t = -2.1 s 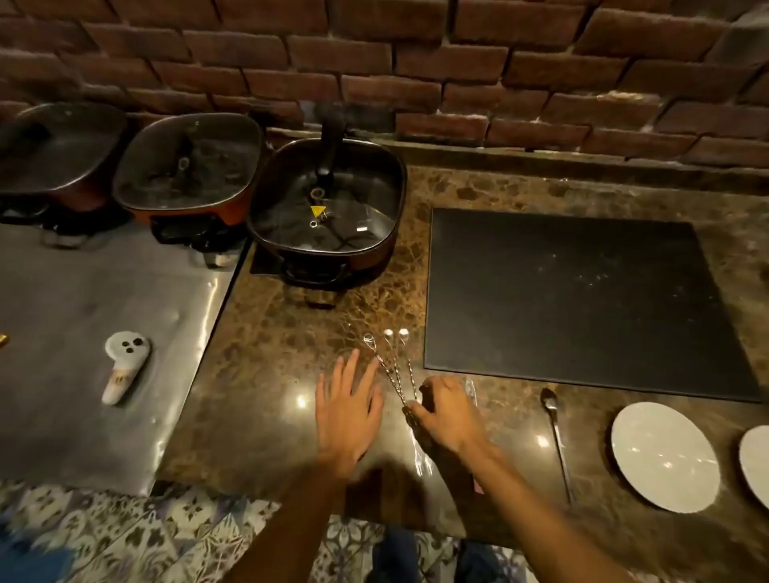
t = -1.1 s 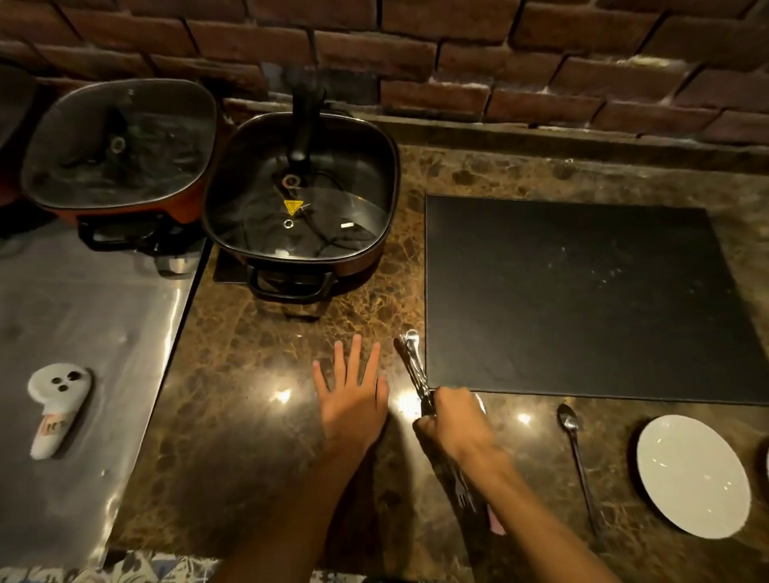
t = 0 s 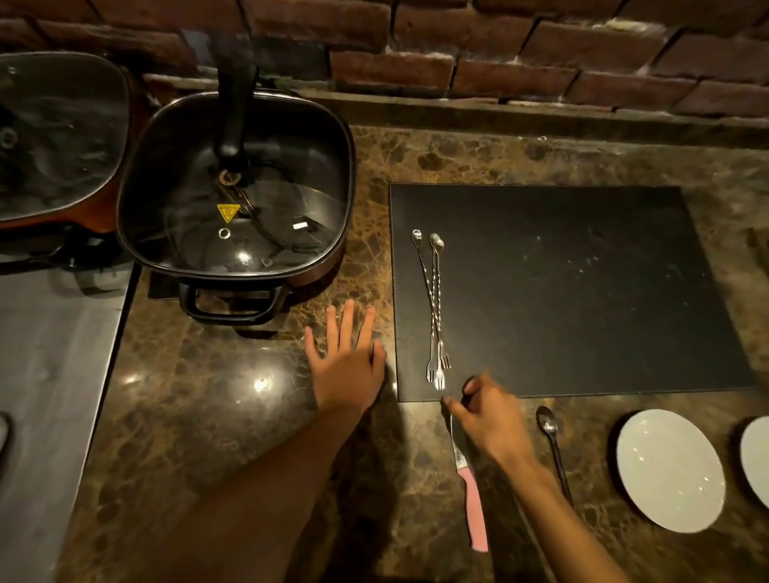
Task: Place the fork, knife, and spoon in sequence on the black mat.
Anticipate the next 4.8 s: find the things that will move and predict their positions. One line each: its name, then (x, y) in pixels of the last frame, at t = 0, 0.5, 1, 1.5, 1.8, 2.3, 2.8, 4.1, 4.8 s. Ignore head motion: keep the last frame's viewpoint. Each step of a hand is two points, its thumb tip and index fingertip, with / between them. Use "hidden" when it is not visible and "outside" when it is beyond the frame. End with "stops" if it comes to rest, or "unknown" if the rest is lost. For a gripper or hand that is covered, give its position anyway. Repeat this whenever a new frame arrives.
pink-handled knife: (466, 476) (481, 500) (495, 469) (506, 315) (509, 306) stops
long metal spoon: (559, 460) (559, 460) (559, 460) (559, 460) (559, 460) (559, 460) (562, 470) (577, 316) (576, 307)
left hand: (372, 342)/(366, 309) (379, 341)/(366, 305) (380, 345)/(366, 311) (380, 343)/(365, 308) (379, 345)/(364, 309) (380, 343)/(366, 309) (386, 385)/(372, 349) (414, 408)/(380, 369) (413, 405)/(381, 369)
right hand: (442, 403)/(465, 404) (465, 488)/(486, 467) (489, 471)/(499, 460) (497, 323)/(514, 319) (503, 312)/(513, 308) (526, 348)/(544, 346) (556, 453)/(562, 452) (577, 302)/(583, 310) (608, 326)/(612, 320)

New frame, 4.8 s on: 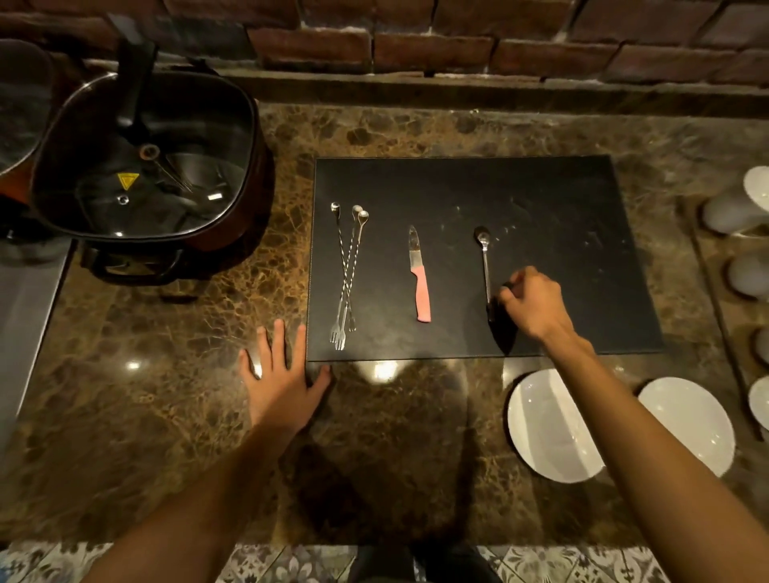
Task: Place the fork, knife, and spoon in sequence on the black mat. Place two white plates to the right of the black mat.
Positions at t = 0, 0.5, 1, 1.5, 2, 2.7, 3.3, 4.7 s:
small white plate: (558, 426) (558, 426) (559, 424) (590, 320) (563, 222) (559, 210) stops
small white plate: (688, 426) (688, 426) (688, 426) (688, 426) (688, 426) (688, 426) (632, 395) (588, 298)
left hand: (322, 366)/(298, 333) (358, 407)/(313, 381) (475, 417)/(440, 383) (530, 404)/(499, 374) (524, 400)/(494, 371) (532, 403)/(497, 375) (532, 400)/(496, 378) (412, 400)/(421, 385)
right hand: (504, 288)/(513, 283) (560, 368)/(564, 364) (568, 386)/(559, 380) (624, 308)/(617, 308) (599, 239)/(589, 233) (646, 372)/(637, 365) (636, 356)/(633, 361) (529, 307)/(518, 307)

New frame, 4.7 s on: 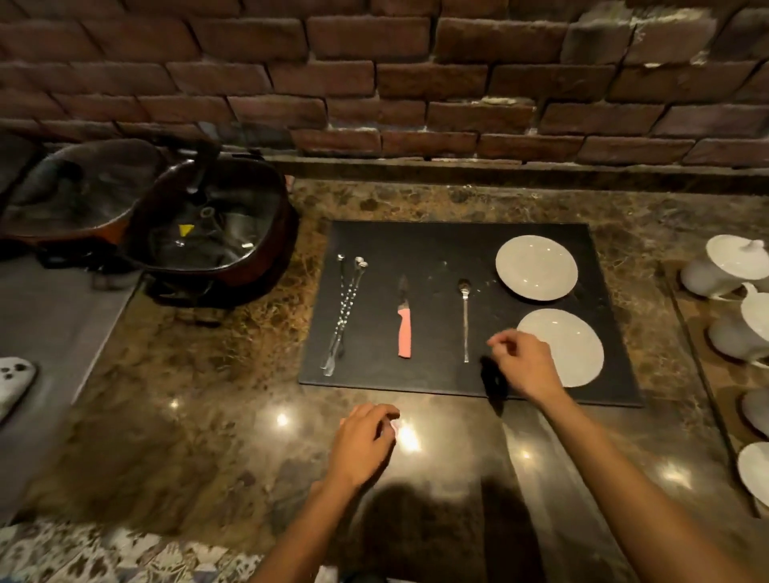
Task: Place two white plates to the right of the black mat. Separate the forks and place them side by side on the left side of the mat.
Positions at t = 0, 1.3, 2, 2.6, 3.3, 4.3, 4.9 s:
long twisted metal fork: (341, 307) (341, 307) (341, 307) (343, 309) (320, 309) stops
long twisted metal fork: (347, 319) (342, 314) (366, 313) (359, 308) stops
left hand: (382, 425)/(393, 413) (302, 316)/(303, 294) stops
right hand: (490, 347)/(481, 346) (346, 306)/(348, 309) (369, 306)/(371, 312) (336, 313)/(343, 313) (313, 316)/(310, 309) (317, 308)/(320, 309) (346, 318)/(347, 309)

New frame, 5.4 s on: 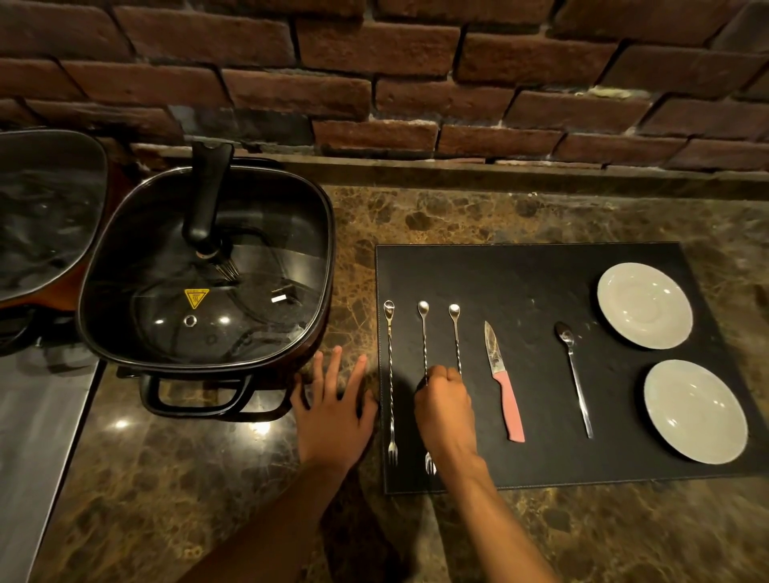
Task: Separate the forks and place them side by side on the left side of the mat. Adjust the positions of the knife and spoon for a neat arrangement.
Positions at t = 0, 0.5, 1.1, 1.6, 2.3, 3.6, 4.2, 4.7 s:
pink-handled knife: (502, 380) (502, 380) (502, 380) (502, 380) (502, 380) (541, 379) (521, 381) (518, 381)
right hand: (433, 393)/(429, 379) (465, 403)/(464, 390) (467, 397)/(471, 386) (428, 401)/(426, 391) (451, 387)/(453, 378) (535, 404)/(546, 398) (519, 400)/(527, 391) (559, 384)/(569, 375)

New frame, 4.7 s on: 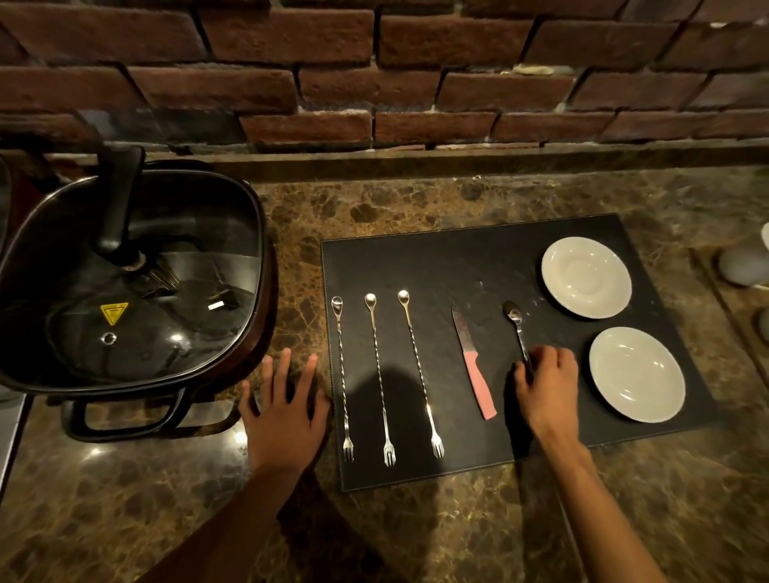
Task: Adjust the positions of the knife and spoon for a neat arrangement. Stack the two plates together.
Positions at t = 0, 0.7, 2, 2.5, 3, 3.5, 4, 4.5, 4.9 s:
long metal spoon: (526, 356) (534, 355) (541, 357) stops
small white plate: (637, 374) (637, 374) (637, 374) (637, 374) (637, 374) (637, 374) (643, 381) (630, 318) (595, 282)
left hand: (316, 395)/(306, 359) (323, 396)/(313, 356) (322, 391)/(318, 357) (330, 418)/(319, 384) (505, 437)/(495, 420) (647, 424)/(606, 395) (622, 392)/(604, 369) (595, 321)/(580, 304) (565, 286)/(550, 270)
right hand: (518, 366)/(528, 356) (531, 371)/(537, 362) (539, 368)/(552, 355) (570, 407)/(577, 395) (688, 421)/(684, 405) (761, 398)/(754, 386) (694, 385)/(687, 378) (677, 314)/(680, 318) (636, 280)/(638, 283)

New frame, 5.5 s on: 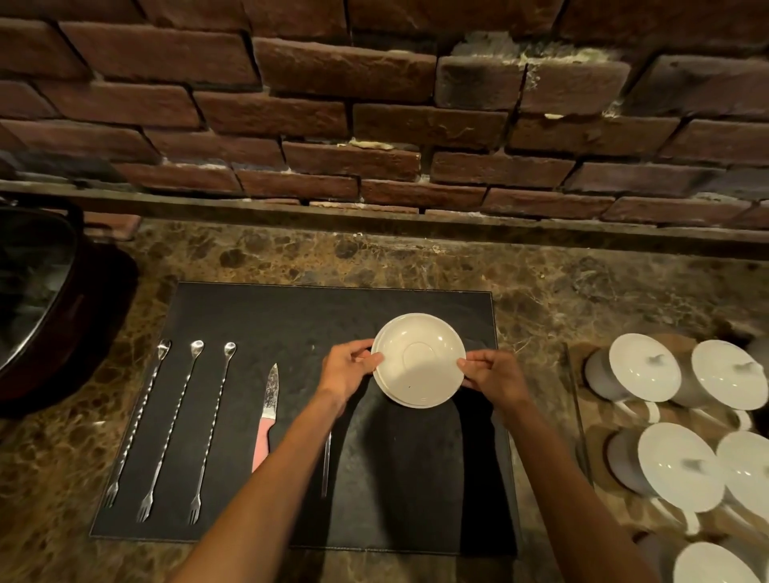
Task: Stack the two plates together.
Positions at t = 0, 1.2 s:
small white plate: (418, 365) (419, 439)
small white plate: (418, 358) (419, 433)
left hand: (380, 359)/(374, 344) (376, 434)/(374, 412)
right hand: (457, 363)/(457, 362) (463, 439)/(466, 436)

